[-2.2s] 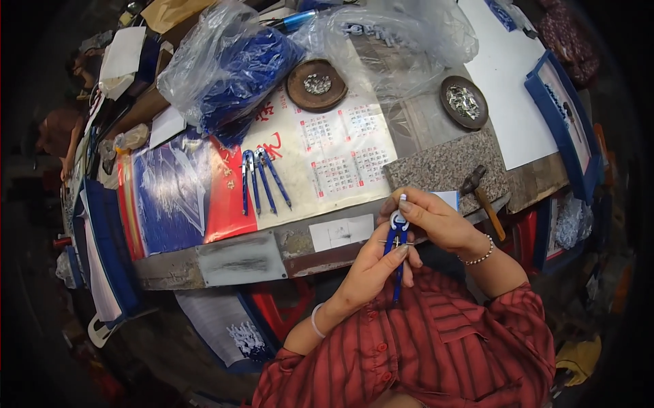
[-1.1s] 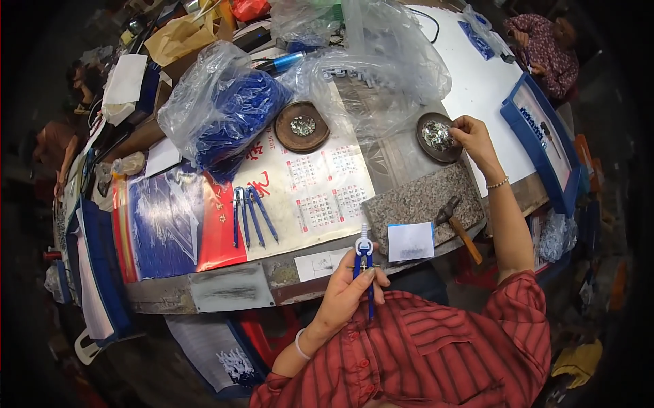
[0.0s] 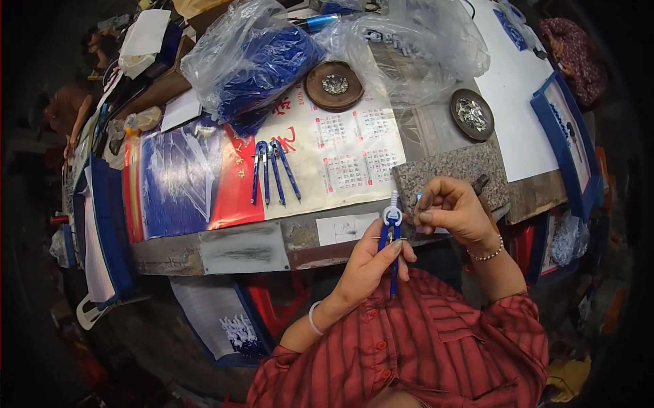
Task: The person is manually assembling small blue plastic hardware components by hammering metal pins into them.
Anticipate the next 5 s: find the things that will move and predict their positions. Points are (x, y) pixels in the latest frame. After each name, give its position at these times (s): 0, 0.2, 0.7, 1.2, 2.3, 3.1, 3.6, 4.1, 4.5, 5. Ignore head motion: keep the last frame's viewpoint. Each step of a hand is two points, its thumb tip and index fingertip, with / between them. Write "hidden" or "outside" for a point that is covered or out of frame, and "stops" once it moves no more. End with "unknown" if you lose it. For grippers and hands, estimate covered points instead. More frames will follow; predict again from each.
blue drawing compass with white top: (391, 240) (391, 240) (392, 238) (391, 239) (417, 249) (427, 247) stops
hammer with wooden handle: (487, 207) (487, 207) (487, 207) (487, 207) (487, 207) (460, 232) (476, 266) (447, 249) (443, 247) (449, 251)
right hand: (423, 215)/(428, 206) (418, 220)/(418, 206) (412, 228)/(406, 222) (409, 230)/(409, 222) (441, 233)/(439, 211) (469, 248)/(468, 220) (469, 264)/(465, 233) (459, 264)/(455, 233) (454, 267)/(450, 235) (458, 263)/(456, 236)

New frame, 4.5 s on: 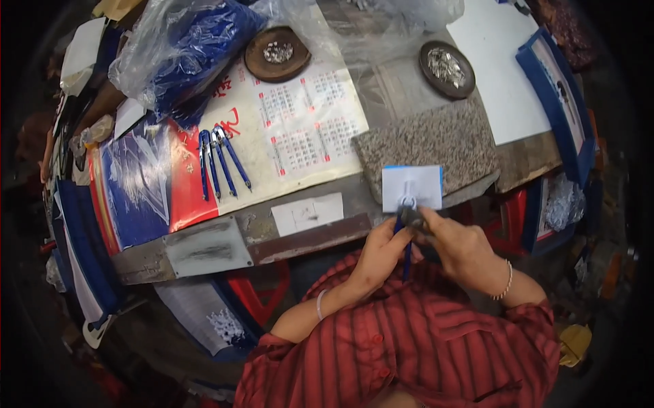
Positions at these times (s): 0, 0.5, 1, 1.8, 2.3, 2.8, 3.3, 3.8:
blue drawing compass with white top: (405, 226) (404, 226) (404, 227) (403, 226) (378, 229) (354, 224) (338, 226) (312, 232)
hammer with wooden handle: (423, 228) (431, 232) (467, 243) (434, 222) (459, 158) (465, 165) stops
left hand: (412, 229)/(420, 229) (411, 229)/(418, 221) (410, 227)/(418, 224) (410, 229)/(419, 227) (388, 230)/(400, 214) (353, 253)/(352, 227) (342, 254)/(338, 233) (311, 260)/(301, 242)
right hand: (438, 251)/(429, 215) (441, 246)/(437, 216) (449, 246)/(449, 210) (440, 235)/(436, 204) (445, 201)/(442, 182) (369, 256)/(364, 250) (356, 258)/(352, 251) (331, 268)/(326, 258)

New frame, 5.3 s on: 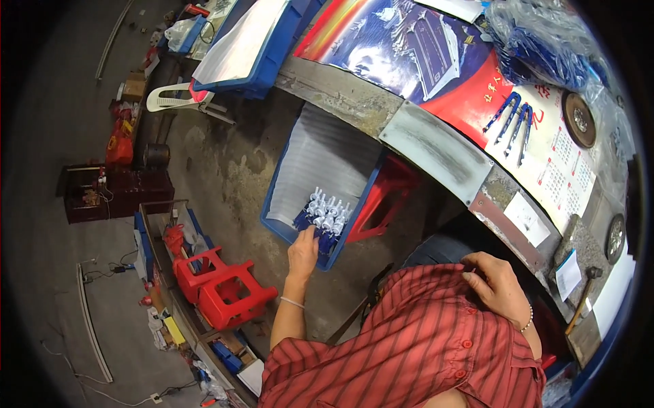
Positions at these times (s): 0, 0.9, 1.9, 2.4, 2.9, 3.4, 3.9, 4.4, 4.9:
blue drawing compass body: (504, 115) (504, 115) (478, 187) (497, 218) (541, 268) (540, 287) (539, 288) (540, 286) (543, 284)
white plastic compass head: hidden hidden hidden hidden (593, 258) (569, 273) stops
left hand: (316, 238)/(313, 228) (495, 120)/(499, 98) (477, 180)/(480, 171) (499, 221)/(504, 208) (545, 272)/(555, 261) (545, 293)/(554, 281) (546, 295)/(553, 282) (549, 293)/(554, 280) (550, 291)/(556, 278)
right hand: (467, 276)/(469, 262) (503, 287)/(505, 273) (602, 129)/(601, 126) (602, 129)/(601, 123) (605, 253)/(599, 248) (582, 263)/(574, 260) stops

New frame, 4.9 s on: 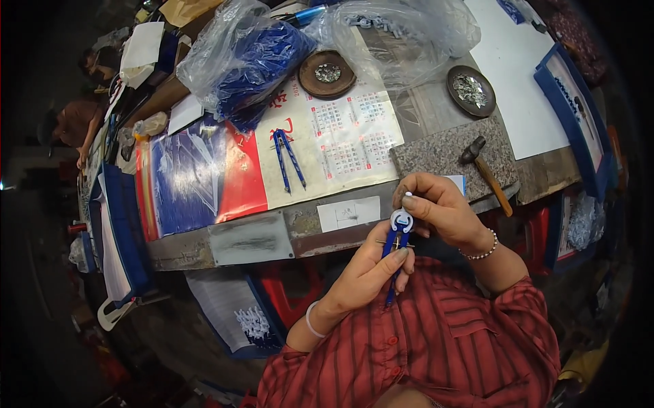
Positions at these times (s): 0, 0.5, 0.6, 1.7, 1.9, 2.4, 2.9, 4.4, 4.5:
blue drawing compass body: (395, 251) (395, 246) (393, 246) (374, 234) (375, 231) (379, 227) (385, 226) (387, 231) (387, 231)
white plastic compass head: (402, 219) (400, 216) (398, 217) (375, 203) (376, 200) (381, 197) (386, 198) (391, 204) (391, 204)
left hand: (404, 252)/(411, 228) (402, 248)/(408, 226) (401, 248)/(407, 227) (382, 233)/(387, 207) (382, 230)/(389, 206) (388, 227)/(393, 202) (392, 228)/(397, 203) (396, 232)/(401, 215) (396, 232)/(401, 215)
right hand: (406, 200)/(401, 204) (403, 197)/(397, 202) (401, 196)/(396, 202) (487, 109)/(485, 104) (486, 99)/(486, 89) (477, 91)/(480, 86) (484, 90)/(480, 82) (412, 207)/(406, 195) (412, 207)/(406, 194)

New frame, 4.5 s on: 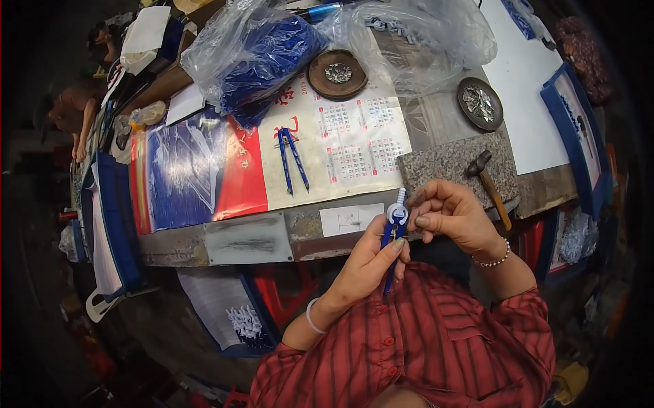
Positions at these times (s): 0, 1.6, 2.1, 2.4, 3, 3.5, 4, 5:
white plastic compass head: (398, 213) (398, 208) (396, 210) (396, 207) (412, 215) (407, 215) (400, 212) (406, 212)
right hand: (420, 219)/(414, 206) (410, 215)/(413, 212) (404, 220)/(406, 212) (403, 225)/(402, 213) (411, 226)/(401, 210) (471, 157)/(466, 150) (480, 103)/(482, 99) (492, 107)/(493, 108)

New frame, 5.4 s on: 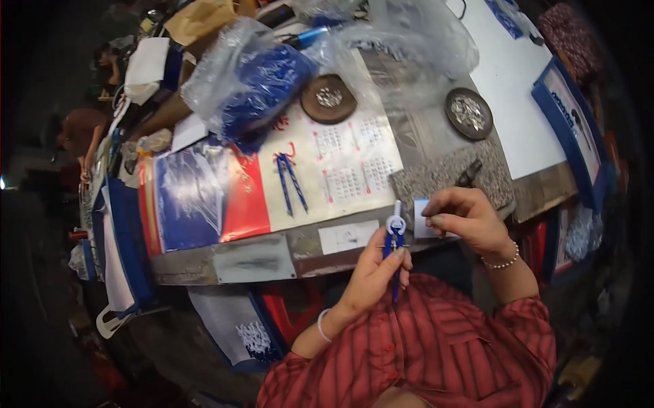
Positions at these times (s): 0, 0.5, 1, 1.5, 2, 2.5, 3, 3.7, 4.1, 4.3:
blue drawing compass body: (394, 248) (393, 254) (393, 253) (393, 251) (393, 249) (393, 249) (407, 255) (428, 260) (437, 256) (438, 255)
white plastic compass head: (395, 223) (395, 229) (394, 228) (394, 226) (394, 224) (394, 225) (412, 233) (436, 237) (444, 234) (444, 233)
right hand: (435, 217)/(430, 210) (416, 234)/(416, 226) (415, 226)/(405, 219) (420, 216)/(415, 215) (407, 233)/(408, 229) (406, 245)/(405, 231) (417, 241)/(412, 218) (442, 233)/(427, 232) (448, 238)/(437, 232) (458, 235)/(458, 218)

